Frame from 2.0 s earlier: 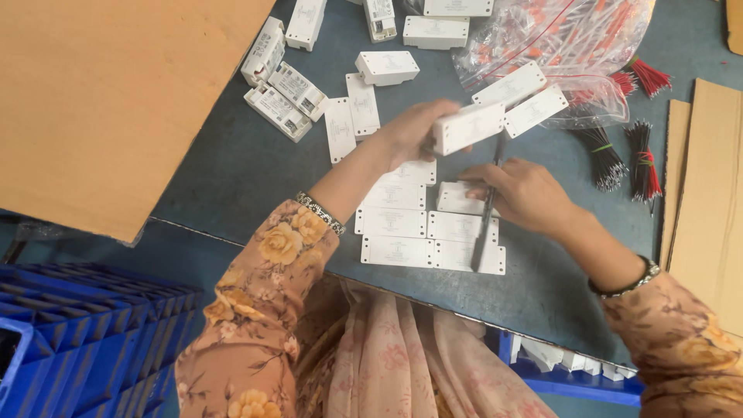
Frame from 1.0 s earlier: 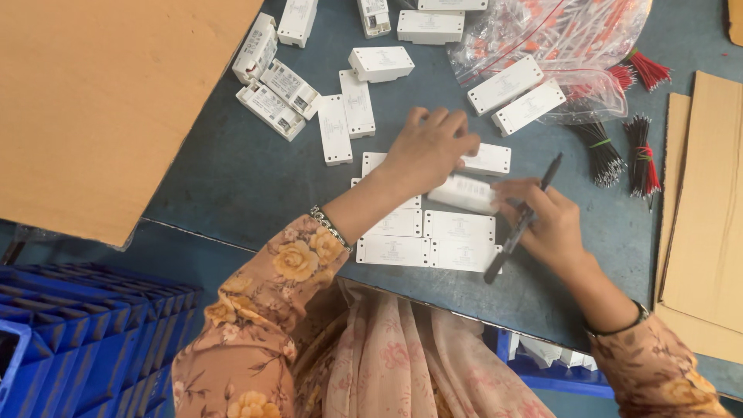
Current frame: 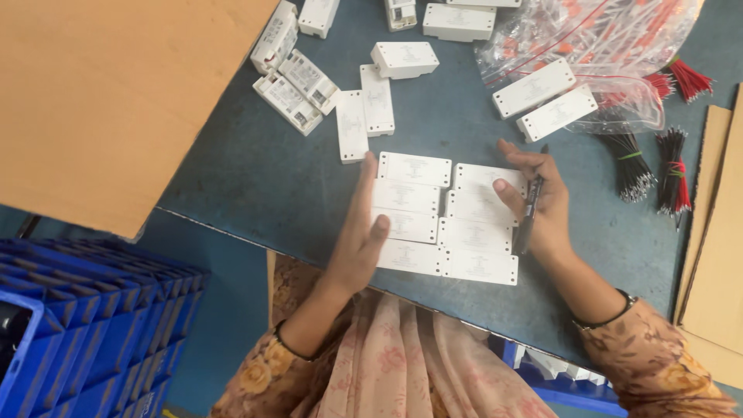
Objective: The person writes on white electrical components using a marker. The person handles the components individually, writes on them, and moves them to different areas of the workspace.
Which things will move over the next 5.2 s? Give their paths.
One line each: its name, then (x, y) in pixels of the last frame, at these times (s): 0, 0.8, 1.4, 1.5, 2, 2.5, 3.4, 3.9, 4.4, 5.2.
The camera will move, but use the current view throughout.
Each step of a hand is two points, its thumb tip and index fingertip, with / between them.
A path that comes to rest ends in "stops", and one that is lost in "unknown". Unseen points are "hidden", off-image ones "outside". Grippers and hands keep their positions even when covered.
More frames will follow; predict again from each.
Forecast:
black marker: (531, 203) (579, 136) (511, 117) (513, 118) (536, 128) (624, 109) (520, 174) (538, 227) (531, 176) (490, 165)
white rectangular component: (488, 180) (483, 181) (470, 178) (470, 177) (468, 181) (468, 181) (468, 181) (483, 181) (483, 183) (487, 200)
white rectangular component: (481, 208) (483, 210) (489, 209) (490, 209) (483, 214) (483, 214) (483, 214) (479, 215) (481, 222) (482, 228)
white rectangular component: (476, 237) (498, 243) (495, 240) (494, 240) (481, 244) (481, 244) (481, 244) (477, 245) (480, 252) (471, 260)
white rectangular component: (481, 267) (493, 271) (491, 273) (491, 272) (481, 273) (481, 273) (481, 273) (475, 275) (479, 282) (467, 291)
white rectangular component: (557, 113) (547, 119) (488, 116) (488, 117) (496, 130) (501, 138) (479, 151) (484, 153) (487, 153) (478, 172)
white rectangular component: (533, 88) (529, 90) (468, 94) (467, 93) (479, 93) (416, 145) (408, 143) (414, 143) (415, 142) (425, 149)
white rectangular component: (414, 170) (409, 169) (394, 166) (393, 165) (405, 174) (405, 174) (398, 171) (414, 172) (413, 171) (416, 176)
white rectangular component: (406, 197) (400, 197) (388, 192) (387, 192) (396, 199) (396, 199) (398, 198) (414, 201) (409, 204) (406, 204)
white rectangular component: (407, 226) (394, 223) (392, 220) (392, 220) (408, 226) (408, 226) (407, 227) (410, 231) (401, 231) (396, 232)
white rectangular component: (409, 257) (387, 253) (386, 248) (385, 248) (406, 256) (406, 256) (406, 256) (402, 258) (380, 251) (383, 251)
left hand: (389, 214)/(372, 160) (508, 295)/(521, 214) (503, 273)/(508, 202) (502, 273)/(508, 202) (476, 106)/(493, 68) (398, 146)/(417, 134) (376, 174)/(360, 125) (381, 184)/(376, 134) (452, 303)/(462, 263) (437, 299)/(459, 288)
right hand: (496, 185)/(510, 164) (545, 149)/(557, 110) (483, 141)/(485, 92) (487, 136)/(489, 85) (526, 145)/(508, 114) (582, 68)/(557, 92) (487, 157)/(499, 145) (525, 204)/(532, 175) (496, 157)/(502, 132) (460, 152)/(459, 137)

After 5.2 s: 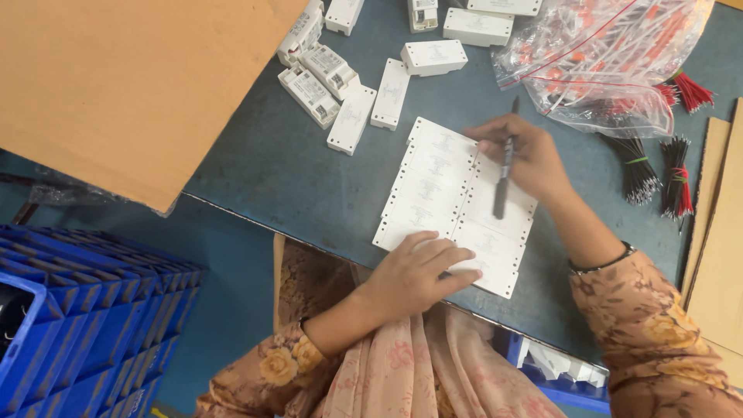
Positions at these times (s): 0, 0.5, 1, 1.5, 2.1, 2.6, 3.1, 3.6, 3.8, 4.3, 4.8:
black marker: (507, 159) (587, 189) (560, 218) (569, 212) (524, 162) (520, 178) (524, 168) (588, 186) (494, 217) (490, 227) (491, 249)
white rectangular component: (495, 166) (511, 166) (511, 167) (515, 171) (512, 166) (511, 169) (511, 156) stops
white rectangular component: (443, 143) (444, 140) (446, 143) (449, 148) (455, 133) stops
white rectangular component: (398, 240) (411, 244) (409, 245) (409, 247) (428, 253) (429, 254) (411, 244) stops
left hand: (455, 284)/(477, 273) (394, 164)/(399, 126) (416, 152)/(414, 118) (423, 160)/(411, 116) (426, 278)/(422, 237) (427, 271)/(432, 237) (454, 307)/(462, 269) (393, 257)/(376, 221) (389, 251)/(374, 228) (378, 241)/(373, 229) (375, 237)/(373, 231)
right hand: (479, 146)/(478, 132) (570, 164)/(582, 143) (544, 193)/(555, 169) (547, 184)/(562, 163) (499, 165)/(507, 135) (492, 177)/(508, 146) (493, 164)/(506, 133) (550, 152)/(503, 137) (450, 205)/(439, 213) (415, 229)/(420, 222) (406, 242)/(414, 237)

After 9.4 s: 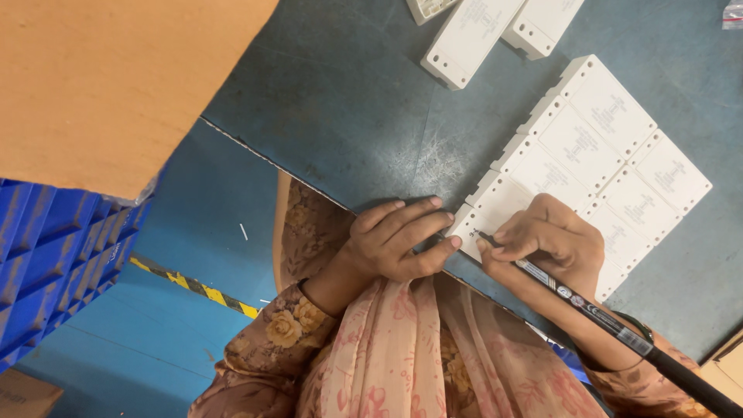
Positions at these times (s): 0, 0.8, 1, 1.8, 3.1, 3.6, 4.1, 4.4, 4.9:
black marker: (611, 325) (616, 319) (642, 300) (636, 290) stops
left hand: (449, 249)/(454, 238) (452, 248)/(454, 236) (470, 271)/(465, 223) (488, 258)/(480, 193) stops
right hand: (485, 253)/(504, 259) (492, 248)/(513, 256) (527, 238)/(551, 245) (512, 228)/(528, 227) (509, 228)/(527, 229) (513, 229)/(530, 228) (515, 227)/(531, 225) stops

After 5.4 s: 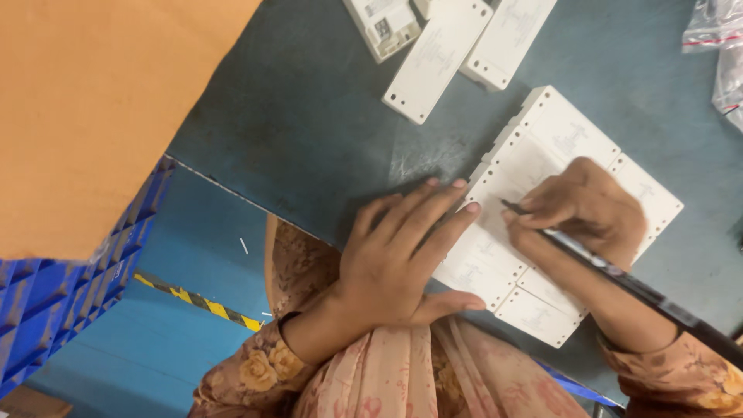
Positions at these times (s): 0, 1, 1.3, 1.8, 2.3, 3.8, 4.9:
black marker: (627, 282) (624, 273) (622, 272) (623, 275) (626, 272) (640, 251) (653, 215)
left hand: (480, 305)/(463, 209) (492, 286)/(469, 194) stops
right hand: (512, 229)/(528, 228) (506, 219)/(518, 216) (504, 218)/(518, 215) (503, 220)/(518, 217) (508, 219)/(521, 215) (527, 203)/(546, 206) (535, 180)/(550, 175)

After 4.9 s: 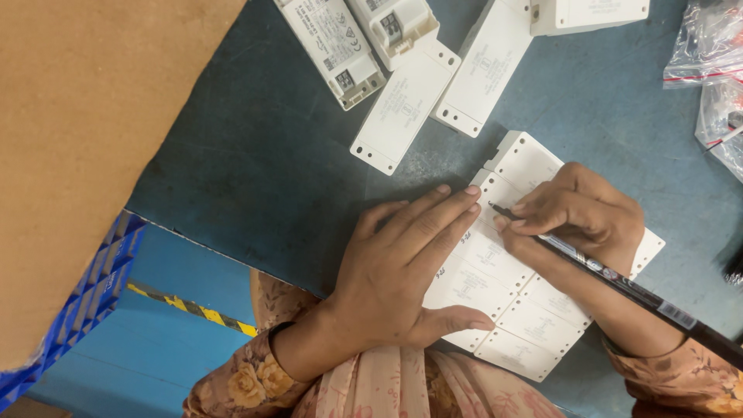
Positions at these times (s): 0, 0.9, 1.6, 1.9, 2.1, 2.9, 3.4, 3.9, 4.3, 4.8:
black marker: (621, 282) (621, 283) (622, 283) (624, 280) (621, 278) (662, 249) (652, 238) stops
left hand: (491, 324)/(468, 210) (490, 323)/(467, 208) (489, 324)/(466, 209) (489, 323)/(467, 208) (489, 325)/(465, 209) (517, 293)/(496, 169) (515, 285)/(492, 166) stops
right hand: (506, 233)/(521, 231) (510, 231)/(523, 231) (510, 228)/(526, 230) (514, 225)/(528, 227) (513, 223)/(526, 225) (534, 188)/(555, 196) (529, 186)/(549, 190) (532, 186)/(552, 191) (536, 186)/(557, 195) (536, 183)/(555, 187)

